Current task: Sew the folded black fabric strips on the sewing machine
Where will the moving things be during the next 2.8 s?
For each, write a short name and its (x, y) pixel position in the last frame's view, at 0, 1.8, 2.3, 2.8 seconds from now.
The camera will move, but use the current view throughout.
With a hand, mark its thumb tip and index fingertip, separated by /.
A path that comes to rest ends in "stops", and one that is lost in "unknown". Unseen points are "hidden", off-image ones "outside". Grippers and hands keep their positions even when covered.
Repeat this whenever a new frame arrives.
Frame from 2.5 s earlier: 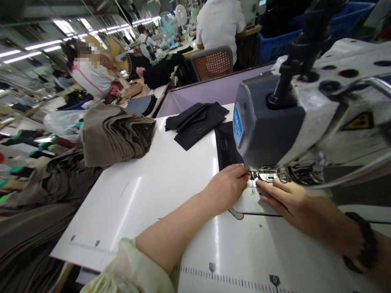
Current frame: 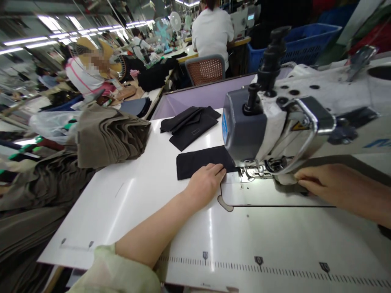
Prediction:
folded black fabric strip: (205, 162) (201, 153) stops
black fabric strip with olive reverse: hidden (265, 252) (227, 222) (233, 216)
left hand: (220, 177)/(224, 171) (221, 269)/(228, 264) (192, 238)/(200, 236) (192, 222)/(194, 197)

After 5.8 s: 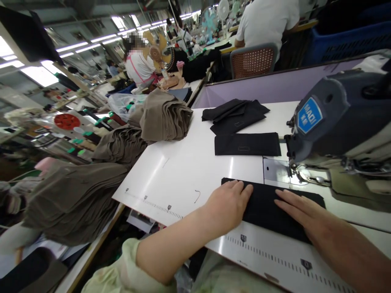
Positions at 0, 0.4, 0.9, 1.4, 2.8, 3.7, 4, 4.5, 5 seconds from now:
black fabric strip with olive reverse: (269, 208) (270, 206) (265, 205) (271, 190) (278, 164) (272, 153) (271, 149) (268, 148) (254, 183)
left hand: (250, 202)/(253, 188) (272, 217)/(259, 190) (253, 211)/(241, 177) (270, 194)/(266, 176) (286, 179)/(285, 170) (291, 185)/(288, 184) (289, 176)/(287, 177) (288, 173)/(284, 175) (301, 209)/(290, 197)
right hand: (307, 217)/(279, 201) (275, 216)/(267, 196) (275, 213)/(267, 193) (300, 207)/(292, 194) (308, 192)/(295, 182) (307, 192)/(295, 185) (305, 191)/(293, 180) (305, 190)/(294, 179) (316, 195)/(302, 190)

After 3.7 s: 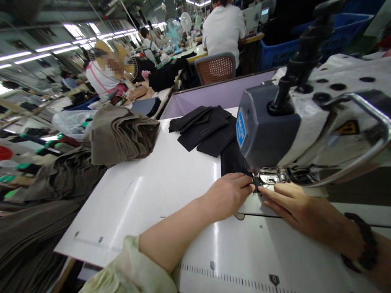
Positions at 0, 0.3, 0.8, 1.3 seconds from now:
black fabric strip with olive reverse: (235, 161) (233, 157) (231, 156) (220, 198)
left hand: (254, 194)/(253, 192) (251, 184)/(251, 184) (251, 181)/(249, 182) (264, 220)/(255, 207)

